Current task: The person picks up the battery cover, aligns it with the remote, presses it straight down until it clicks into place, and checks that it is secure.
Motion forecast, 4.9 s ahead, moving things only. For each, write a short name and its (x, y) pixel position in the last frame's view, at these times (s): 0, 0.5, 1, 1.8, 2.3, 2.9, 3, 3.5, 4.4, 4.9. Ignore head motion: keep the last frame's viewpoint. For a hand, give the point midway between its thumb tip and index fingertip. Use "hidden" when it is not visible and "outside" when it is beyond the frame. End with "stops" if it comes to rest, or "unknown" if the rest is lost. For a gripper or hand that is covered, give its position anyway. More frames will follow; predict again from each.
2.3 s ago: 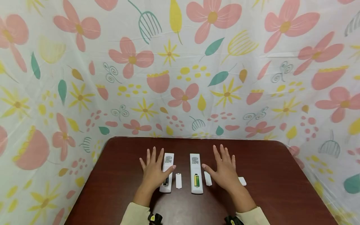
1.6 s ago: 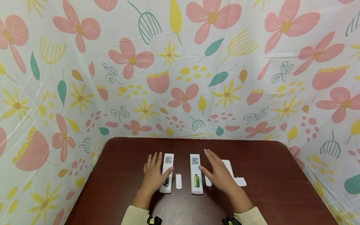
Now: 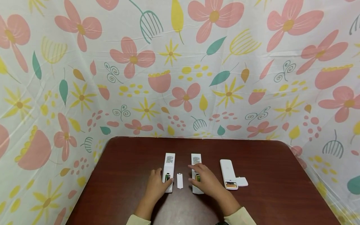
white remote with QR label: (169, 173) (169, 172) (169, 172) (170, 171) (170, 171) (170, 171) (170, 171) (171, 171) (172, 169) (174, 167)
left hand: (172, 175) (174, 177) (174, 179) (175, 182) (175, 182) (175, 182) (175, 181) (175, 180) (175, 178) (178, 176)
right hand: (194, 173) (191, 175) (187, 177) (184, 178) (183, 178) (182, 179) (182, 179) (182, 179) (181, 178) (183, 175)

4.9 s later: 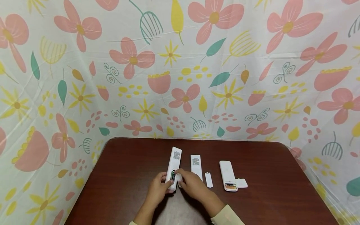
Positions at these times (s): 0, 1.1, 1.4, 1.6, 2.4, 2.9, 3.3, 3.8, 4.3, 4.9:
white remote with QR label: (174, 169) (178, 163) (180, 163) (180, 164) (183, 164) stops
white battery cover: (179, 178) (185, 172) (187, 170) (188, 169) (184, 171) stops
left hand: (177, 177) (181, 174) (183, 174) (183, 174) (186, 175) stops
right hand: (182, 177) (190, 170) (191, 167) (191, 166) (188, 168) (188, 169) (188, 169) (188, 169) (189, 169) (192, 167)

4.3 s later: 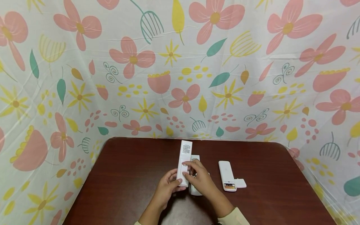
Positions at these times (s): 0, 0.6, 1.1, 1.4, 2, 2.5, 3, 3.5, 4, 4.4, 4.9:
left hand: (186, 174) (186, 175) (186, 175) (188, 176) stops
right hand: (188, 169) (192, 167) (194, 160) (194, 160) (192, 162) stops

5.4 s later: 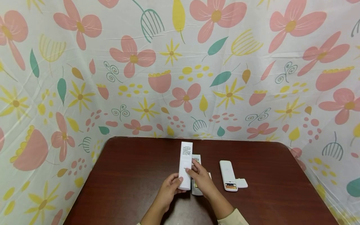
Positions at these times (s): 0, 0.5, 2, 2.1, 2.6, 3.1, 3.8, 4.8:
white remote with QR label: (186, 166) (182, 165) (175, 168) (175, 168) (173, 170) (172, 170) (170, 171) (169, 171)
white battery cover: (185, 176) (181, 174) (174, 176) (174, 176) (173, 178) (171, 178) (169, 179) (168, 179)
left hand: (189, 176) (186, 174) (179, 176) (178, 176) (177, 177) (175, 177) (173, 177) (170, 178)
right hand: (194, 163) (192, 165) (185, 172) (184, 173) (183, 176) (181, 177) (179, 178) (178, 180)

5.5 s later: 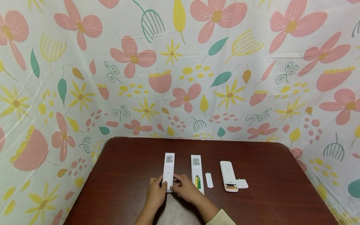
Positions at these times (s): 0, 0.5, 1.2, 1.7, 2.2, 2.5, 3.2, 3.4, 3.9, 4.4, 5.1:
left hand: (170, 179) (169, 179) (169, 178) (171, 176) (175, 177) (178, 177) (185, 181) (186, 182) (189, 183) (191, 184) (193, 185)
right hand: (178, 182) (178, 181) (178, 181) (180, 177) (185, 175) (187, 174) (193, 174) (195, 174) (202, 173) (206, 172) (211, 173)

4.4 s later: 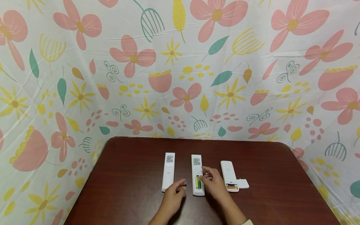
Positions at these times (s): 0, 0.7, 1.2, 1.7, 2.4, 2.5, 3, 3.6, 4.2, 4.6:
left hand: (191, 184) (194, 185) (195, 184) (196, 184) (198, 184) (198, 184) (199, 185) (199, 184) stops
right hand: (207, 172) (212, 173) (213, 173) (214, 174) (213, 176) (213, 176) (212, 177) stops

